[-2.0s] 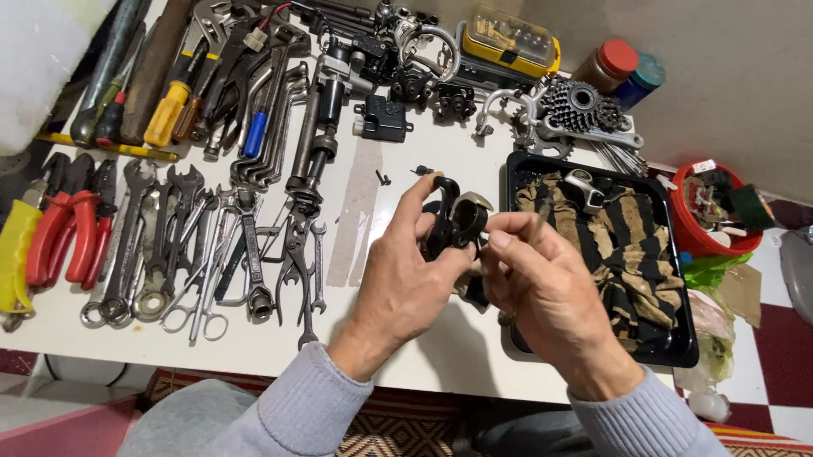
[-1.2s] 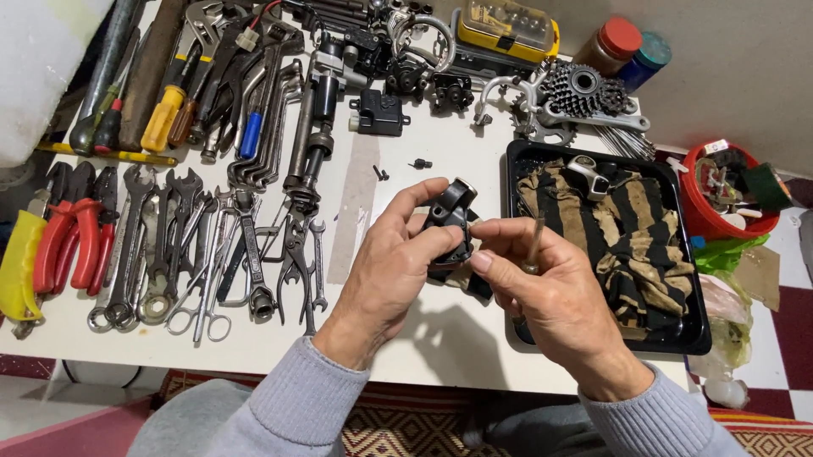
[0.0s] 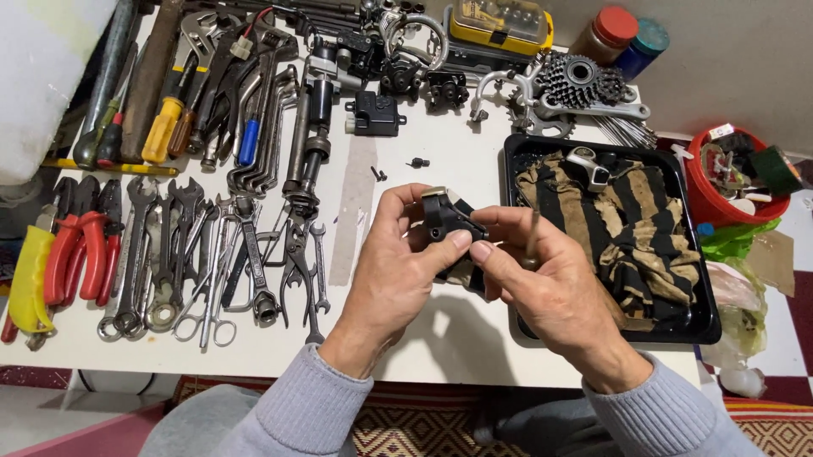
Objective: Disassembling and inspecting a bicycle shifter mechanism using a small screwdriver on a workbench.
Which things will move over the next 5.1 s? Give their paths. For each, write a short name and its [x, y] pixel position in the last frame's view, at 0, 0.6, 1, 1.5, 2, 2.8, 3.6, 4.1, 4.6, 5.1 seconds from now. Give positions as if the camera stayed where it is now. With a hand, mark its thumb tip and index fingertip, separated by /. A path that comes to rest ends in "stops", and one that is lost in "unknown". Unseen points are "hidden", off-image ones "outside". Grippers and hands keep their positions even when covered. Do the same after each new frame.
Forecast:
black and silver bicycle shifter: [448, 220] [473, 241] [469, 246] [473, 257] [459, 238] [419, 231] [426, 239] stops
small metal screwdriver: [532, 237] [546, 233] [538, 241] [541, 236] [542, 219] [474, 262] [475, 262] [473, 264] [474, 260] [475, 253]
left hand: [463, 236]/[436, 194] [462, 231]/[451, 221] [454, 258]/[460, 221] [464, 253]/[476, 234] [449, 232]/[454, 196] [422, 197]/[424, 180] [432, 202]/[430, 184] stops
right hand: [476, 250]/[472, 222] [498, 247]/[486, 218] [496, 250]/[482, 217] [497, 250]/[481, 216] [524, 236]/[510, 210] [493, 278]/[468, 251] [495, 276]/[469, 251] [493, 278]/[463, 265] [491, 269]/[468, 269] [488, 267]/[478, 254]

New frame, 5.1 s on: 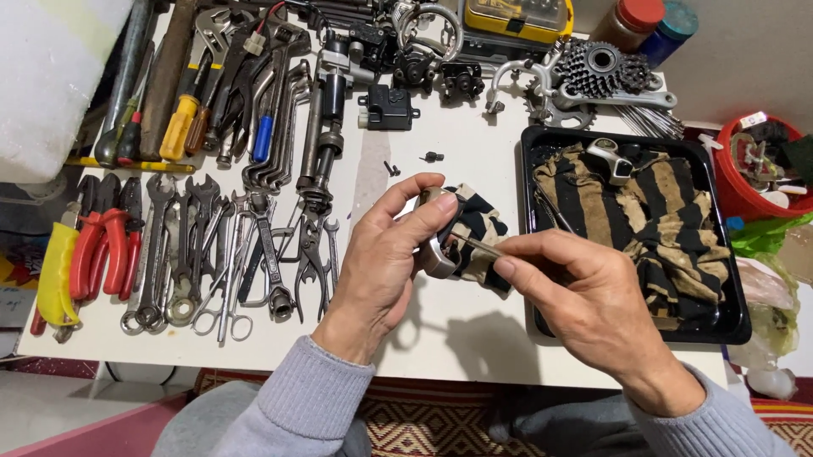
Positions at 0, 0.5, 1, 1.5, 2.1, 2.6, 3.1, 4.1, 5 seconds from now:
black and silver bicycle shifter: [437, 239] [442, 228] [449, 240] [449, 246] [453, 256] [451, 267] [454, 274] [460, 291] [469, 290]
small metal screwdriver: [490, 251] [514, 248] [513, 233] [509, 240] [512, 244] [514, 258] [514, 258] [514, 267] [519, 262]
left hand: [450, 202]/[442, 181] [435, 187]/[458, 193] [437, 196]/[471, 193] [446, 201]/[472, 197] [458, 215]/[474, 210] [462, 221]/[479, 221] [469, 232]/[482, 228] [481, 254]/[492, 246] [485, 243]/[496, 246]
right hand: [504, 266]/[494, 252] [504, 258]/[500, 258] [521, 252]/[506, 247] [521, 257]/[512, 241] [527, 257]/[518, 239] [526, 269]/[503, 266] [530, 269]/[515, 258] [531, 270]/[509, 264] [534, 266]/[517, 260]

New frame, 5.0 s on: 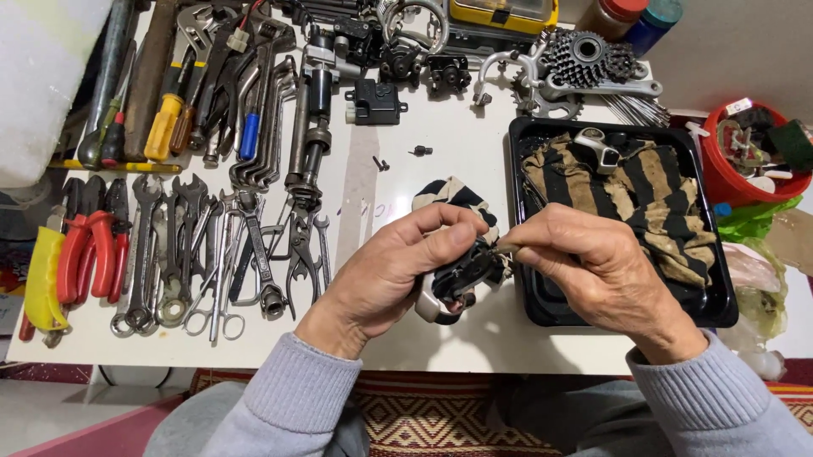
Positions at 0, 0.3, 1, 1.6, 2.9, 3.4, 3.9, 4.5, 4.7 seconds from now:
black and silver bicycle shifter: [455, 278] [453, 270] [443, 252] [444, 252] [444, 255] [443, 257] [445, 258] [446, 258] [446, 249]
small metal screwdriver: [504, 249] [508, 238] [489, 257] [488, 259] [478, 255] [480, 258] [476, 257] [475, 258] [530, 257]
left hand: [469, 230]/[482, 233] [468, 228]/[473, 227] [458, 211]/[454, 202] [458, 210]/[452, 203] [460, 212]/[446, 205] [463, 215]/[445, 211] [464, 215]/[445, 214] [464, 216]/[446, 216] [457, 211]/[443, 202]
right hand: [519, 252]/[503, 247] [526, 246]/[510, 234] [505, 269]/[495, 265] [503, 269]/[492, 265] [490, 264]/[485, 266] [481, 270]/[486, 264] [475, 270]/[485, 266] [476, 270]/[474, 263] [478, 257]/[480, 290]

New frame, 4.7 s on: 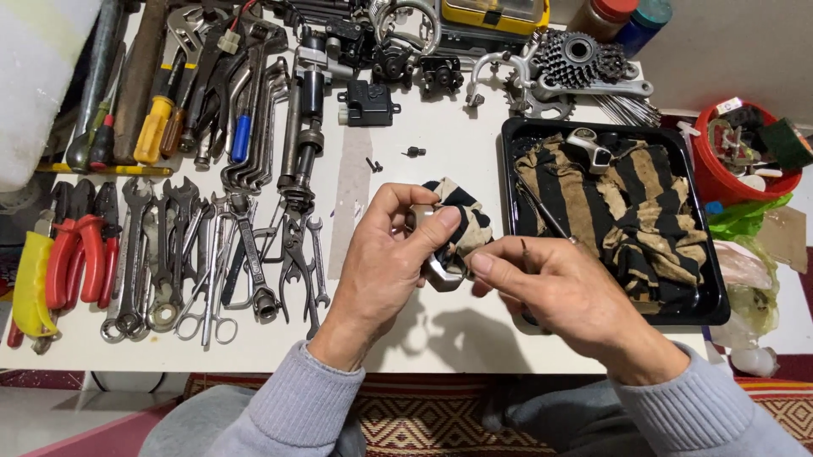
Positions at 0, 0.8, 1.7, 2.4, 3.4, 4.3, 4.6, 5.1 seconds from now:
black and silver bicycle shifter: [441, 251] [448, 239] [453, 239] [454, 237] [472, 252] [482, 262] [466, 240] [470, 248]
small metal screwdriver: [525, 258] [529, 292] [533, 298] [537, 291] [572, 258] [585, 264] [577, 260] [563, 264]
left hand: [451, 213]/[437, 204] [484, 279]/[476, 206] [484, 277]/[477, 203] [481, 273]/[464, 214] [496, 297]/[482, 229] [501, 309]/[493, 237] [476, 260]/[471, 206] [480, 271]/[480, 223]
right hand: [472, 259]/[475, 291] [472, 261]/[490, 274] [489, 253]/[508, 276] [491, 255]/[510, 280] [495, 263]/[478, 220] [500, 283]/[499, 239] [501, 281]/[496, 254] [492, 274]/[492, 283]

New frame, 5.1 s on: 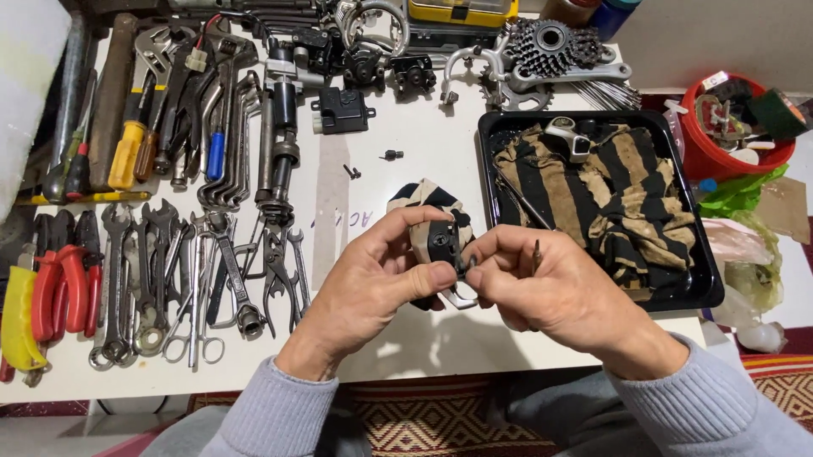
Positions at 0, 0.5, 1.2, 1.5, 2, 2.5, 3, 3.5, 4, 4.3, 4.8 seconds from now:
black and silver bicycle shifter: [442, 249] [444, 248] [439, 244] [433, 240] [437, 251] [442, 257] [429, 257] [424, 260] [418, 269] stops
small metal screwdriver: [536, 258] [543, 257] [542, 257] [536, 263] [544, 263] [549, 273] [544, 257] [479, 254] [463, 264] [460, 268] [457, 269]
left hand: [452, 271]/[451, 222] [456, 273]/[456, 220] [453, 268]/[446, 218] [450, 251]/[444, 214] [448, 277]/[443, 221] [439, 258]/[442, 225] [425, 233]/[420, 216] [424, 228]/[426, 214] [427, 234]/[430, 225] stops
right hand: [466, 273]/[467, 282] [472, 275]/[463, 274] [470, 271]/[461, 261] [461, 273]/[448, 266] [466, 276]/[461, 256] [473, 274]/[469, 255] [529, 216]/[489, 214] [489, 265]/[462, 256] [479, 274]/[466, 261] [479, 278]/[465, 266] [475, 284]/[465, 260]

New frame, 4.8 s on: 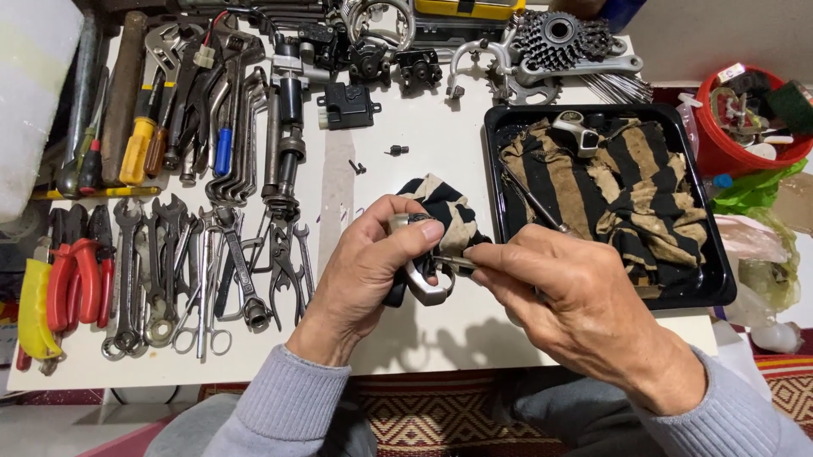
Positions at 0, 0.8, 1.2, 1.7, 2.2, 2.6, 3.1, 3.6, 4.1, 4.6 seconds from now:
left hand: [435, 227]/[429, 220] [453, 237]/[439, 228] [452, 236]/[439, 225] [455, 236]/[441, 228] [448, 224]/[439, 229] [448, 229]/[437, 233] [452, 231]/[434, 228] [447, 228]/[436, 220] [444, 226]/[437, 223] [448, 232]/[436, 224]

